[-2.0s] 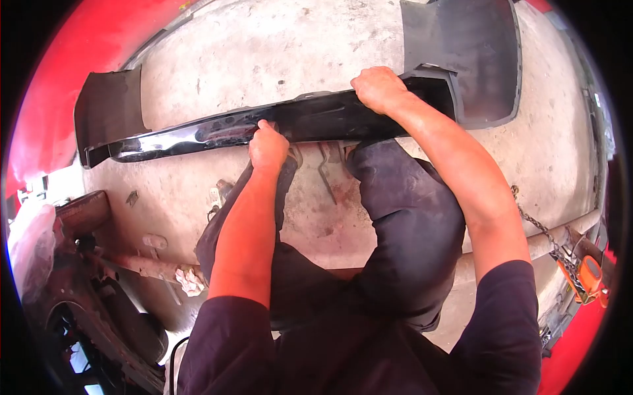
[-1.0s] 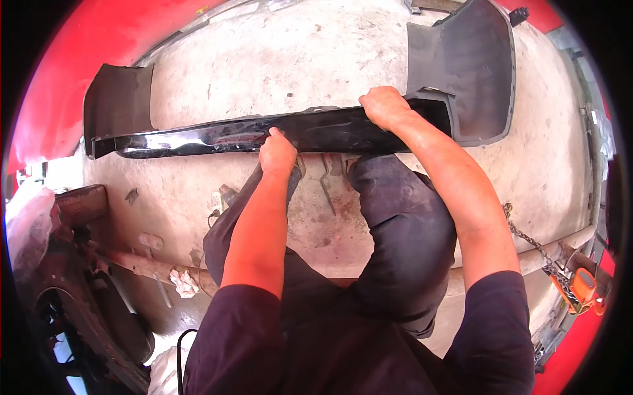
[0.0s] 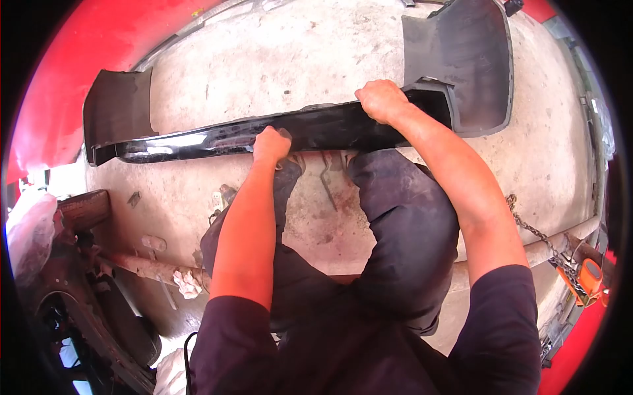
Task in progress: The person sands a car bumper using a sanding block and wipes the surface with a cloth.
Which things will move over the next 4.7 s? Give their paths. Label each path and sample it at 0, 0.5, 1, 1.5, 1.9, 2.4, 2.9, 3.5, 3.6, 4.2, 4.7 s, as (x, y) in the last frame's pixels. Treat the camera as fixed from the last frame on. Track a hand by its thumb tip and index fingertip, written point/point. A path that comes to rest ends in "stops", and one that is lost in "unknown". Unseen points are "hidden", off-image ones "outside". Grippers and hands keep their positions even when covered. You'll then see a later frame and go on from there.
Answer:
black car bumper: (307, 128) (313, 128) (313, 126) (303, 129) (295, 131) (299, 131) (304, 128) (304, 128) (301, 128) (292, 130) (303, 129)
gray sanding block: (283, 139) (294, 126) (291, 128) (270, 142) (243, 151) (258, 142) (271, 128) (252, 139) (249, 140) (232, 151) (269, 149)
left hand: (286, 137)/(275, 134) (291, 133)/(279, 132) (293, 135)/(280, 132) (280, 135)/(274, 133) (256, 139)/(249, 134) (269, 139)/(260, 141) (276, 138)/(267, 134) (275, 136)/(268, 134) (276, 135)/(269, 133) (254, 137)/(246, 133) (283, 140)/(270, 138)

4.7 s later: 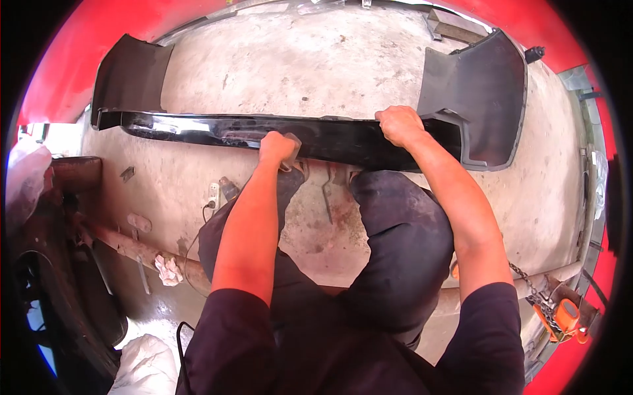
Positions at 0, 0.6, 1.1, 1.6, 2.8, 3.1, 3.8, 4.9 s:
black car bumper: (316, 138) (321, 137) (318, 137) (322, 138) (247, 139) (226, 143) (285, 139) (318, 141)
gray sanding block: (291, 150) (305, 136) (289, 147) (309, 139) (287, 234) (280, 234) (294, 230) (294, 230)
crumpled white cloth: (168, 270) (168, 270) (168, 270) (168, 270) (168, 270) (168, 270) (159, 255) (377, 155)
left hand: (297, 144)/(283, 140) (306, 141)/(297, 136) (293, 142)/(279, 137) (312, 142)/(299, 139) (288, 235)/(284, 229) (279, 229)/(271, 220) (152, 247)/(153, 242) (363, 169)/(367, 148)
right hand: (388, 125)/(384, 123) (388, 121)/(386, 123) (389, 121)/(386, 121) (390, 123)/(388, 124) (465, 188)/(464, 176) (430, 173)/(428, 157) (421, 198)/(421, 185) (479, 163)/(482, 154)

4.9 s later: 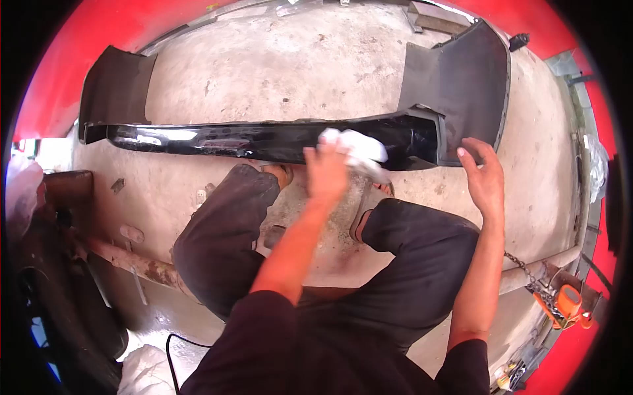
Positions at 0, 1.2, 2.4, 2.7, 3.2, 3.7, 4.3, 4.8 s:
black car bumper: (295, 141) (298, 140) (325, 128) (325, 125) (320, 127) (326, 130) (331, 135) (311, 147)
crumpled white cloth: (358, 151) (297, 171) (261, 135) (252, 126) (357, 132) (291, 124) (312, 114) (292, 103)
left hand: (345, 166)/(347, 144) (295, 157)/(302, 159) (366, 135)/(346, 145) (291, 131)/(285, 141) (394, 124)/(387, 143) (346, 124)/(326, 137) (346, 112)/(326, 120) (251, 67)/(260, 69)
right hand: (463, 151)/(466, 142) (454, 150)/(457, 143) (458, 150)/(461, 138) (457, 146)/(462, 138) (457, 142)/(463, 139) (456, 146)/(463, 138) (458, 142)/(465, 138) (450, 142)/(461, 133)

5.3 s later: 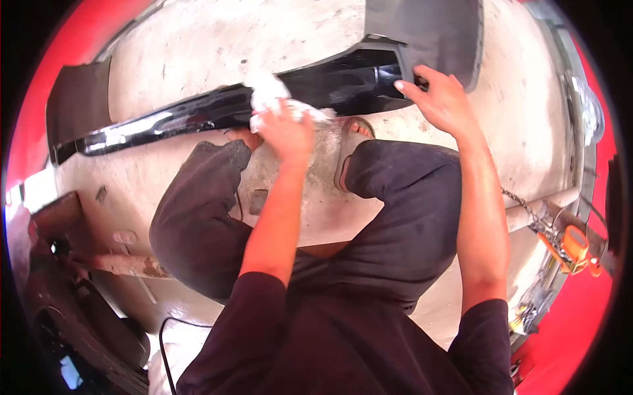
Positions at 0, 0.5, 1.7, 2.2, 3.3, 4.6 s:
black car bumper: (259, 103) (233, 106) (208, 77) (223, 85) (198, 109) (198, 109)
crumpled white cloth: (275, 99) (285, 96) (365, 74) (213, 95) (171, 271) (170, 269)
left hand: (305, 113)/(278, 99) (281, 121)/(281, 102) (376, 101)/(373, 84) (211, 109)/(202, 103) (163, 272)/(168, 273) (166, 268)/(159, 278)
right hand: (400, 87)/(413, 83) (399, 80)/(419, 79) (415, 56)/(429, 45) (422, 59)/(435, 40) (318, 126)/(323, 85) (299, 133)/(287, 100)

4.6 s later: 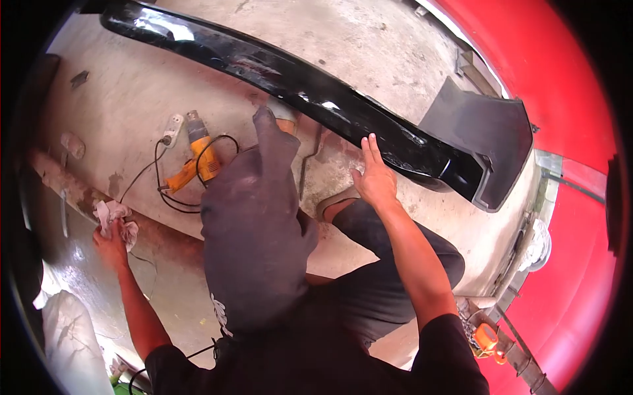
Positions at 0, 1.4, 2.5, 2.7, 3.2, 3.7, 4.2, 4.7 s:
black car bumper: (307, 91) (307, 91) (307, 91) (307, 91) (307, 91) (307, 91) (355, 116) (364, 121)
gray sanding block: (291, 205) (291, 205) hidden hidden (239, 185) (215, 186) (156, 190) (411, 168)
left hand: (114, 220)/(98, 227) (211, 195)/(204, 181) (266, 208)/(262, 201) (288, 200)/(283, 193) (274, 190)/(267, 186) (255, 203)/(247, 187) (138, 164)/(109, 119) (341, 117)/(334, 114)
right hand: (355, 173)/(366, 140) (357, 166)/(381, 136) (345, 196)/(366, 179) (323, 214)/(334, 204) (333, 220)/(334, 216) (421, 207)/(425, 193) (485, 176)/(501, 170) (476, 180)/(493, 170)

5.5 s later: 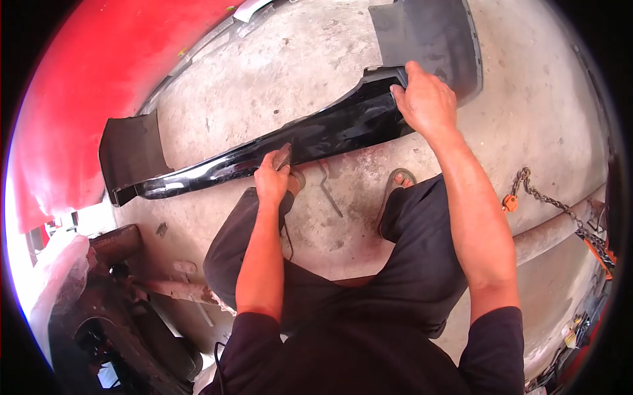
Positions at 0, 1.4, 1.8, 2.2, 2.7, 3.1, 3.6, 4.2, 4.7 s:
black car bumper: (287, 146) (288, 146) (294, 150) (294, 162) (289, 161) (290, 156) (300, 146) (305, 146) (291, 151)
gray sanding block: (282, 156) (279, 158) (288, 156) (287, 161) (296, 158) (296, 158) (291, 167) (309, 151) (306, 163)
left hand: (287, 167)/(277, 153) (287, 160)/(278, 159) (297, 159)/(283, 159) (295, 165)/(280, 164) (305, 167)/(292, 165) (300, 164)/(294, 165) (297, 172)/(286, 171) (316, 161)/(305, 159) (315, 174)/(302, 171)
right hand: (400, 86)/(412, 77) (394, 72)/(409, 50) (274, 126)/(286, 110) (266, 152)/(285, 145) (267, 152)/(291, 149) (266, 155)/(292, 149) (280, 147)/(307, 136) (289, 148)/(313, 133) (283, 149)/(314, 134)

